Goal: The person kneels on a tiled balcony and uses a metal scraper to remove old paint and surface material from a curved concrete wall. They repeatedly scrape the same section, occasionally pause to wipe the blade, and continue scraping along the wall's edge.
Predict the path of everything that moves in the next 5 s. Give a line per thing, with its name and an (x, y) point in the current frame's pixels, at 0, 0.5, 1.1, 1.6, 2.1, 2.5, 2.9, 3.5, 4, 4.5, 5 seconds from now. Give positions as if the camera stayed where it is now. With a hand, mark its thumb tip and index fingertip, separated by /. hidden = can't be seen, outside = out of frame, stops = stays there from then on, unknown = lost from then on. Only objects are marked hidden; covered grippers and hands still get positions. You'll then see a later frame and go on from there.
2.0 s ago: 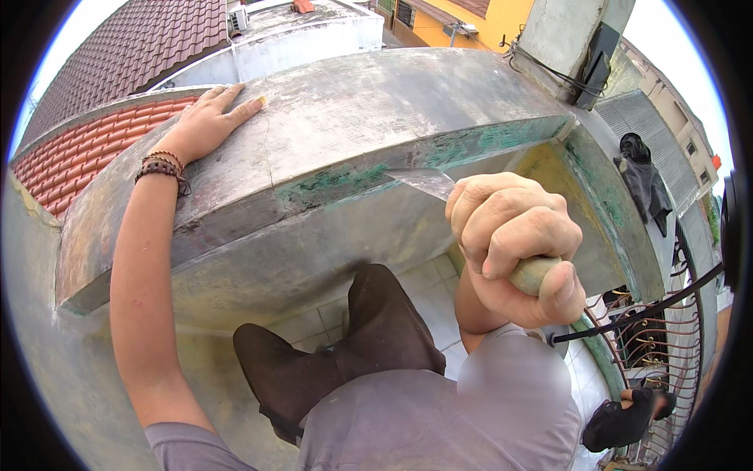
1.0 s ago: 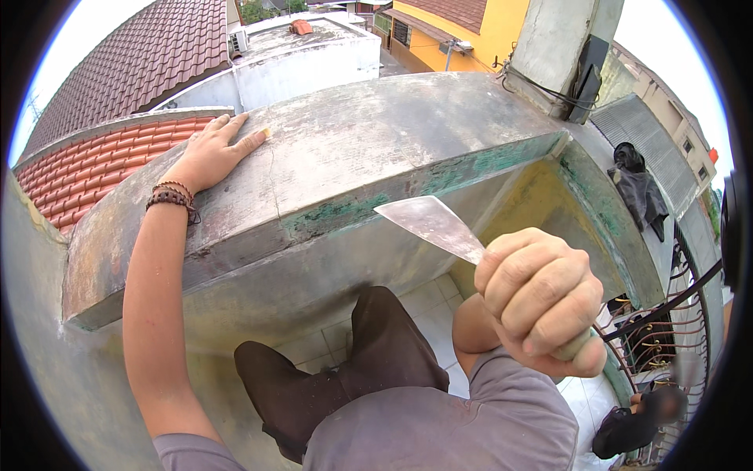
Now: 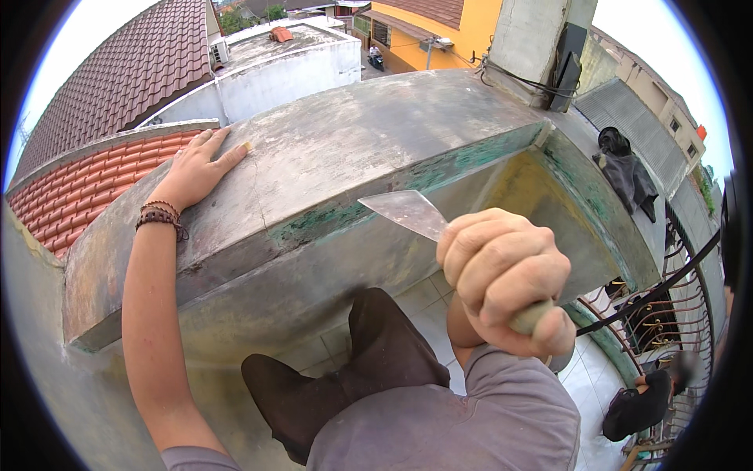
metal scraper with wooden handle: (440, 233) (426, 244) (443, 247) (401, 236) (428, 231) (428, 227) (445, 237) (483, 227) (448, 229) (440, 225) (452, 251)
right hand: (563, 345)/(484, 319) (553, 327)/(473, 306) (572, 345)/(497, 326) (545, 311)/(473, 302) (559, 346)/(491, 322) (562, 325)/(493, 309) (574, 317)/(504, 309) (601, 284)/(547, 285) (568, 233)/(523, 252) (577, 276)/(511, 287) (558, 322)/(497, 313)

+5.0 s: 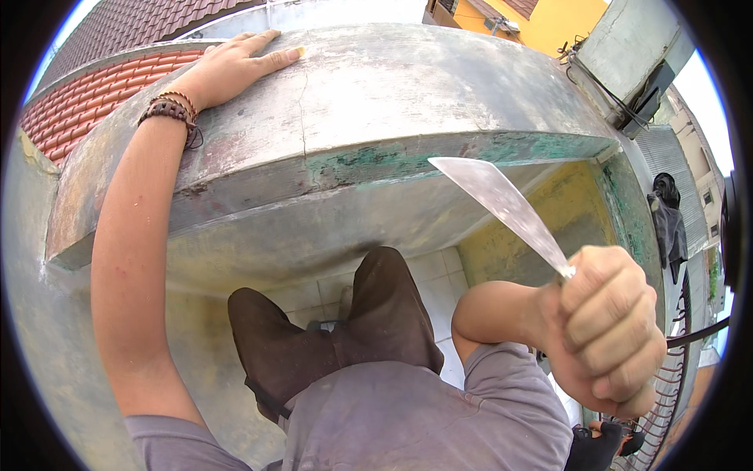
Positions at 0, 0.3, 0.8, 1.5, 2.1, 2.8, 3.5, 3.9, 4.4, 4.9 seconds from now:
metal scraper with wooden handle: (551, 254) (542, 244) (528, 228) (528, 220) (545, 264) (496, 217) (537, 286) (413, 204) (488, 250) (482, 270)
right hand: (636, 376)/(576, 344) (631, 385)/(570, 342) (632, 363)/(571, 331) (636, 350)/(566, 326) (633, 421)/(579, 389) (650, 412)/(569, 385) (645, 439)/(563, 399) (617, 333)/(502, 294) (643, 405)/(543, 375) (605, 459)/(526, 405)

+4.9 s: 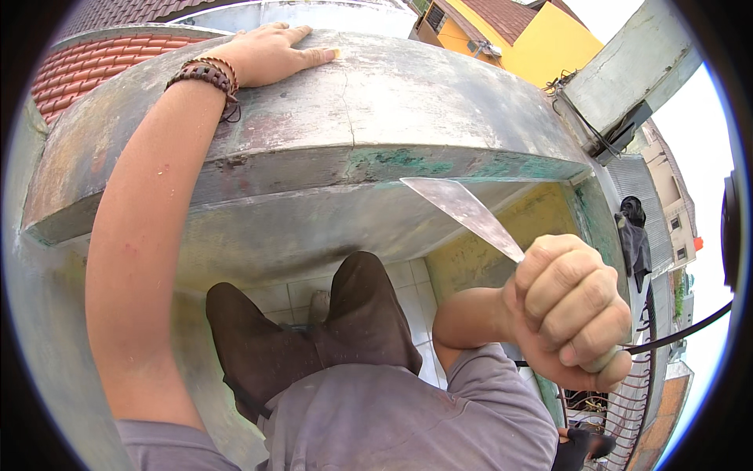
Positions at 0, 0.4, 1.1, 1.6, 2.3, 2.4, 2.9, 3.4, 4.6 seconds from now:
metal scraper with wooden handle: (508, 248) (465, 228) (445, 340) (482, 288) (376, 304) (356, 311) (370, 297) (344, 299) (334, 325)
left hand: (323, 61)/(299, 32) (301, 60)/(314, 46) (339, 133)/(338, 72) (350, 213)/(376, 171) (354, 219)/(360, 168) (358, 218)/(365, 167) (360, 289)/(352, 261) (340, 271)/(343, 227) (326, 285)/(323, 287)
right hand: (620, 382)/(552, 349) (564, 319)/(490, 289) (439, 319)/(450, 320) (529, 314)/(507, 303) (375, 332)/(369, 341) (358, 335)/(357, 344) (377, 329)/(358, 330) (359, 331)/(341, 337) (350, 345)/(349, 343)

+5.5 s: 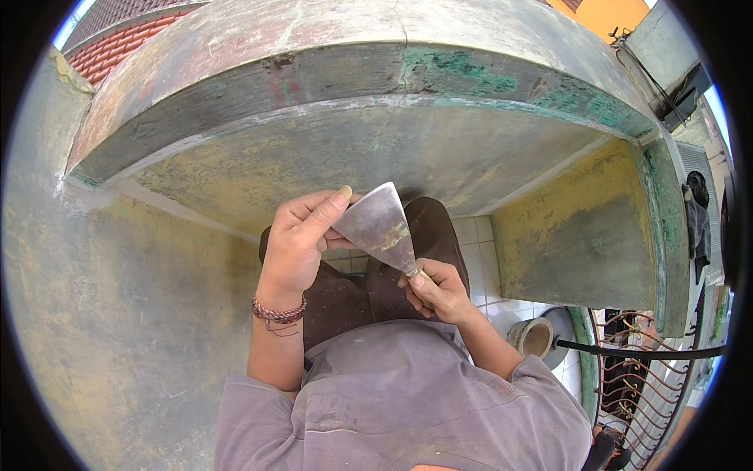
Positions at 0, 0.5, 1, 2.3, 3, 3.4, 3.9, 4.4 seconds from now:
metal scraper with wooden handle: (392, 245) (394, 245) (403, 250) (395, 266) (418, 278) (693, 154) (699, 109) (700, 100)
dark gray sandpaper sheet: (682, 108) (682, 108) (682, 108) (682, 108) (682, 108) (682, 108) (675, 106) (686, 92)
left hand: (342, 196)/(363, 199) (326, 193)/(364, 199) (384, 224)/(382, 192) (366, 206)/(378, 219) (363, 209)/(360, 218) (302, 225)/(283, 232) (314, 231)/(306, 234) (329, 224)/(320, 220)
right hand: (414, 274)/(402, 287) (406, 286)/(405, 275) (428, 275)/(401, 298) (430, 281)/(412, 315) (439, 298)/(430, 309) (667, 132)/(663, 146) (678, 90)/(680, 109) (693, 95)/(691, 99)

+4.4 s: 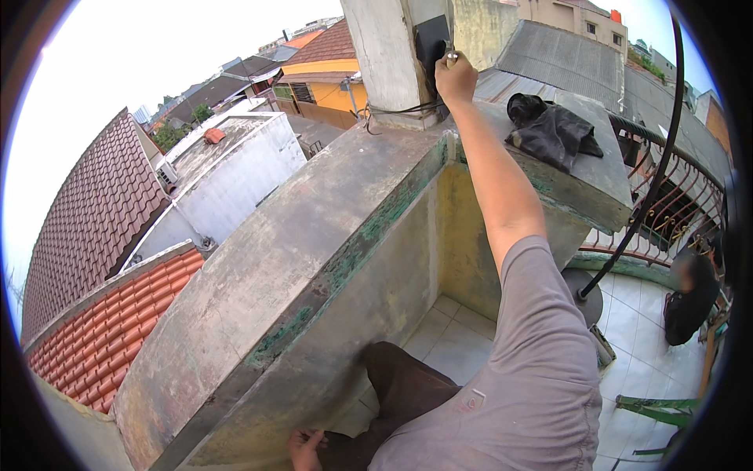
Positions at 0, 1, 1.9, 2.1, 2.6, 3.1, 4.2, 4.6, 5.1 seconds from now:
metal scraper with wooden handle: (451, 47) (406, 266) (409, 272) (398, 282) (385, 315) (368, 296) (359, 290) (341, 300) (353, 292)
dark gray sandpaper sheet: (438, 61) (310, 300) (302, 272) (279, 283) (314, 276) stops
left hand: (319, 425)/(314, 426) (290, 360)/(272, 342) (317, 305)/(284, 266) (294, 313)/(264, 275) (307, 312)/(318, 264) (306, 324)/(316, 264) (300, 298)/(307, 258) (298, 297)/(304, 258) (296, 284)/(304, 260)
right hand: (443, 55)/(447, 59) (361, 279)/(379, 282) (425, 296)/(417, 278) (411, 301)/(409, 278) (384, 330)/(389, 311) (366, 302)/(365, 318) (342, 309)/(348, 316) stops

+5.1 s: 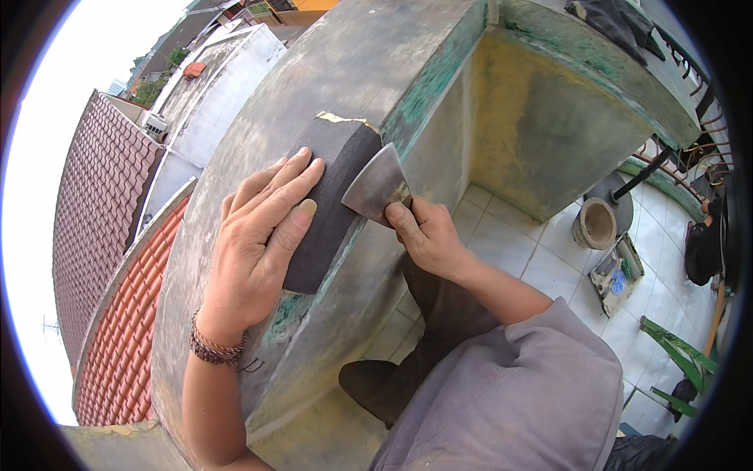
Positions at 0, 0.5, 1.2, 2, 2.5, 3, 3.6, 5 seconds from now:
metal scraper with wooden handle: (389, 199) (367, 231) (351, 261) (371, 224) (388, 216) (378, 221) (380, 216) (373, 229)
right hand: (376, 225)/(385, 231) (365, 243)/(366, 242) (358, 252)/(362, 249) (367, 249)/(376, 248) (378, 235)/(389, 242) (375, 230)/(379, 239) (378, 227)/(386, 235) (372, 241)/(380, 251)

